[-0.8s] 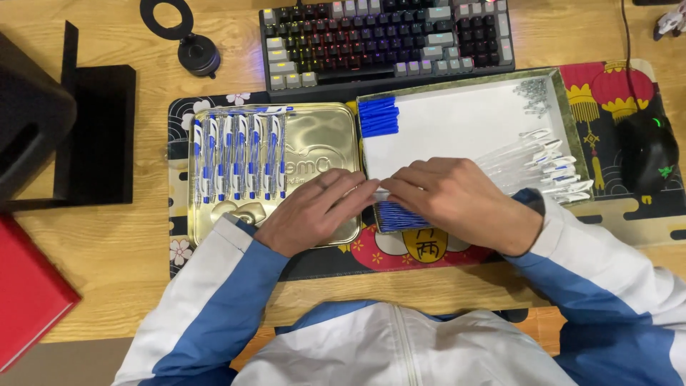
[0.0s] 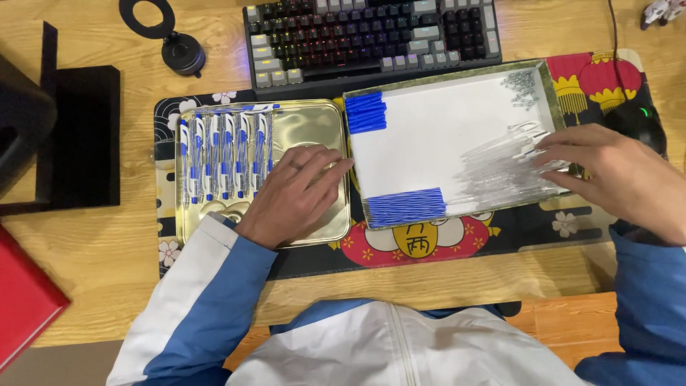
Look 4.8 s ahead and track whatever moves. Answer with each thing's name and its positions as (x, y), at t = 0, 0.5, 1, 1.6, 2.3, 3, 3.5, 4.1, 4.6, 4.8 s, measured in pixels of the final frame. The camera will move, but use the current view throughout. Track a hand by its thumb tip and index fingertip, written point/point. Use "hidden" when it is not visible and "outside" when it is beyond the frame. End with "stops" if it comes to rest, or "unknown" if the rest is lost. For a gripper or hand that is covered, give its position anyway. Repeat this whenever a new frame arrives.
blue and white retractable pen: (234, 108) (234, 108) (234, 108) (234, 108) (233, 111) (238, 126) (266, 128) (327, 150) (341, 128) (343, 128)
clear pen barrel with white clip: (527, 159) (542, 164) (549, 172) stops
left hand: (335, 176)/(349, 162) (333, 177)/(347, 162) (316, 163)/(327, 148) (255, 135)/(265, 109) (247, 124)/(256, 114) (247, 140)/(254, 124) (272, 139)/(282, 120) (335, 153)/(341, 128) (343, 139)/(352, 112) (345, 143)/(352, 109)
right hand: (549, 178)/(536, 165) (544, 167)/(540, 154) (411, 166)/(412, 163) (387, 133)/(400, 134) (388, 130)/(398, 132) (386, 131)/(396, 133) (375, 133)/(391, 143) (343, 178)/(360, 187) (347, 170)/(364, 176) (345, 173)/(364, 179)

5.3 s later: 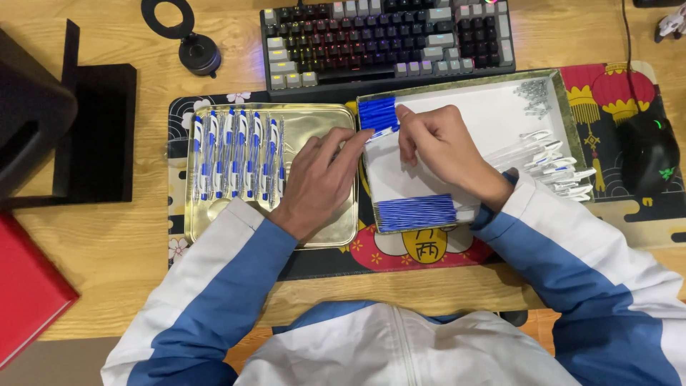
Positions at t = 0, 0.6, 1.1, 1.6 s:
blue and white retractable pen: (360, 140) (351, 145) (350, 143) (352, 157)
blue pen plunger with refill: (396, 128) (401, 121) (408, 113) (418, 116)
left hand: (356, 150)/(375, 130) (337, 151)/(364, 125) (352, 143)/(359, 132) (373, 163)/(387, 133)
right hand: (392, 109)/(407, 162) (414, 98)/(416, 143) (431, 79)/(442, 125) (436, 74)/(441, 119)

